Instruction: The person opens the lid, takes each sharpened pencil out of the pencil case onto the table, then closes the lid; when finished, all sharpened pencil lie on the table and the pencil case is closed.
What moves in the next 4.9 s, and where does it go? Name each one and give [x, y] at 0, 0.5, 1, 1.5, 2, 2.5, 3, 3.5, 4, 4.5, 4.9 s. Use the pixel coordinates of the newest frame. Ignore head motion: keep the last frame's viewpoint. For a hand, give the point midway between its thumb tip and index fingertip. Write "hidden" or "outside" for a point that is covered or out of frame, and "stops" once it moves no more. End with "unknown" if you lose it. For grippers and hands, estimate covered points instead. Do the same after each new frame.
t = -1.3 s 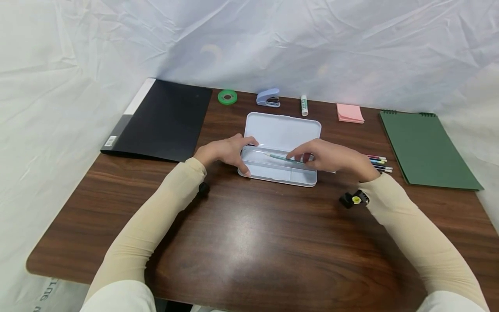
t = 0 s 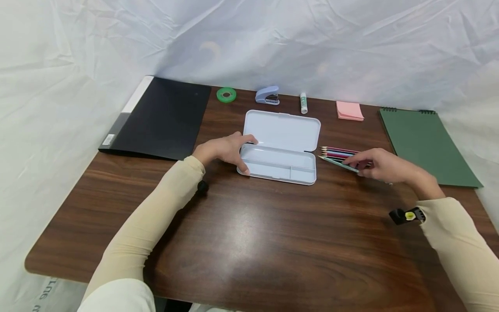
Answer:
right hand: [356, 169] [357, 168] [362, 168] [367, 167] [368, 164] [348, 148] [292, 156] [278, 163] [278, 163] [280, 163] [289, 159]

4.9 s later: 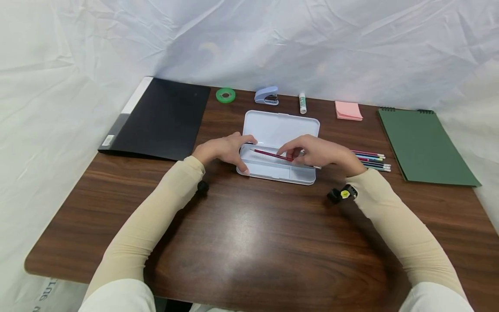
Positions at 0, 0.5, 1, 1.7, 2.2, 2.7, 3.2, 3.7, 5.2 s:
red and black striped pencil: [285, 159] [297, 156] [313, 158] [341, 167] [358, 174] [356, 172] stops
right hand: [288, 159] [298, 157] [316, 160] [346, 169] [362, 176] [364, 174] [364, 171] [364, 170] [323, 126]

